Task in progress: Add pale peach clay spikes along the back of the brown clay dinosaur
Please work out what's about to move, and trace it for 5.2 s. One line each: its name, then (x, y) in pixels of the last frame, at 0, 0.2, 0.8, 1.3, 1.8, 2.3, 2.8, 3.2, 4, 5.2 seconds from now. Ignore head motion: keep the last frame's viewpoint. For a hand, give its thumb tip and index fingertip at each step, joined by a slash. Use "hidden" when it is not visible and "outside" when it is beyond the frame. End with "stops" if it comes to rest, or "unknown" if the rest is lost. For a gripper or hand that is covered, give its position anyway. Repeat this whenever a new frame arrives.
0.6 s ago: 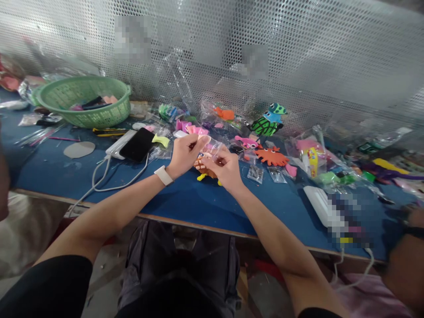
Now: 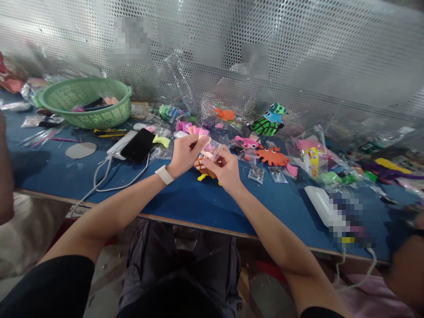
small clear bag of pale peach clay: (209, 146) (207, 144) (207, 144) (206, 143) (203, 137) (202, 137) (193, 130) (185, 133) (184, 145) (176, 149)
small piece of pale peach clay: hidden hidden hidden hidden (224, 144) (221, 144) (221, 143) (220, 148) (218, 153) (216, 149)
left hand: (209, 136)/(190, 151) (207, 133)/(189, 150) (210, 136)/(190, 151) (210, 134)/(189, 149) (202, 126)/(190, 145) (201, 125)/(189, 144) (191, 117)/(181, 135) (188, 123)/(178, 136) (183, 137)/(175, 143) (212, 153)/(216, 146)
right hand: (198, 159)/(206, 159) (199, 158)/(209, 163) (199, 162)/(206, 160) (213, 149)/(217, 159) (226, 140)/(226, 147) (218, 145)/(226, 143) (223, 142)/(216, 147) (217, 148)/(221, 148) (209, 155)/(215, 146) (214, 147)/(217, 147)

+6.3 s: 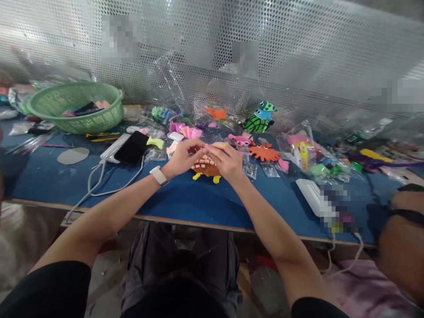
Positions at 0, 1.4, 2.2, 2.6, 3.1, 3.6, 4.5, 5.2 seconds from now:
left hand: (209, 148)/(206, 151) (195, 137)/(202, 136) (199, 142)/(207, 139) (204, 147)/(201, 150) (200, 143)/(206, 140) (206, 147)/(197, 149) (193, 144)/(201, 145) (213, 153)/(209, 154)

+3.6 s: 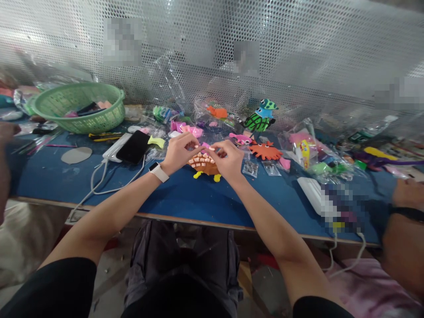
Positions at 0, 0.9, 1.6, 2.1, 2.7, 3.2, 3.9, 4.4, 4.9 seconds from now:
small piece of pale peach clay: (205, 149) (209, 141) (208, 151) (206, 151) stops
left hand: (207, 146)/(198, 148) (193, 143)/(202, 144) (213, 151)/(210, 153) (210, 150)/(208, 153) (209, 151)/(207, 154) (207, 150)/(205, 156) (207, 152)/(206, 158) stops

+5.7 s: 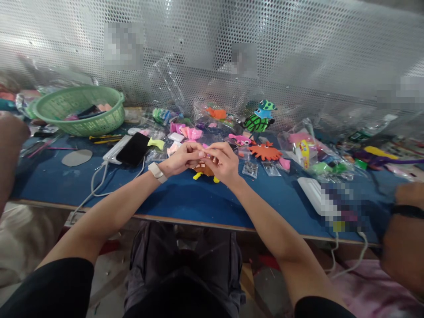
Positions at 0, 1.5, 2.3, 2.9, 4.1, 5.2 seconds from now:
small piece of pale peach clay: (203, 154) (206, 152) (210, 143) (215, 154) (215, 155) (213, 157)
left hand: (205, 153)/(203, 158) (206, 151)/(202, 155) (204, 145)/(204, 144) (210, 152)/(212, 152) (213, 156)/(213, 154) (218, 161)/(215, 160)
right hand: (201, 158)/(201, 150) (203, 154)/(202, 149) (208, 145)/(209, 143) (212, 155)/(216, 152) (214, 157)/(213, 154) (214, 158)/(212, 154)

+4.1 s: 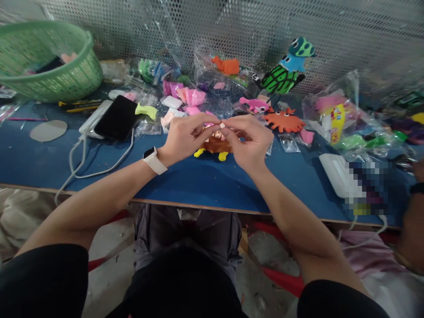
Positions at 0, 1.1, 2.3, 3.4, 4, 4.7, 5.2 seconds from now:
small piece of pale peach clay: (222, 125) (221, 128) (221, 129) (224, 137) stops
left hand: (220, 126)/(220, 124) (228, 135)/(223, 133) (230, 137)/(225, 136) (223, 132)/(225, 143) (223, 133)/(223, 141) (225, 134)/(217, 140) (224, 132)/(218, 140)
right hand: (221, 129)/(220, 124) (222, 130)/(219, 125) (222, 132)/(219, 125) (218, 140)/(220, 131) stops

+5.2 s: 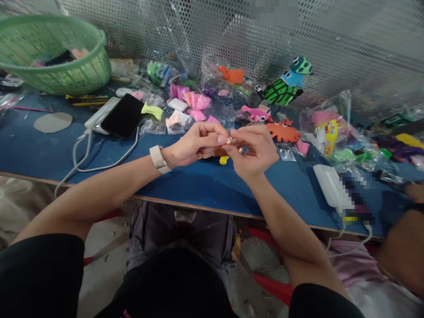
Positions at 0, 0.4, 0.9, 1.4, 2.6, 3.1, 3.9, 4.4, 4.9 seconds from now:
small piece of pale peach clay: (229, 140) (229, 138) (229, 138) (231, 140) (231, 142) (232, 142) (228, 131) stops
left hand: (231, 137)/(223, 143) (231, 135)/(227, 142) (232, 141)/(228, 143) (234, 138)/(230, 146) (235, 144)/(229, 146) (236, 146)/(229, 145) (238, 137)/(225, 135) (235, 134)/(228, 136) (234, 135)/(227, 136)
right hand: (223, 143)/(229, 133) (227, 142)/(229, 138) (227, 141)/(230, 135) (227, 139)/(229, 134) (226, 140)/(228, 136) (227, 139)/(227, 136) (232, 133)/(224, 130) stops

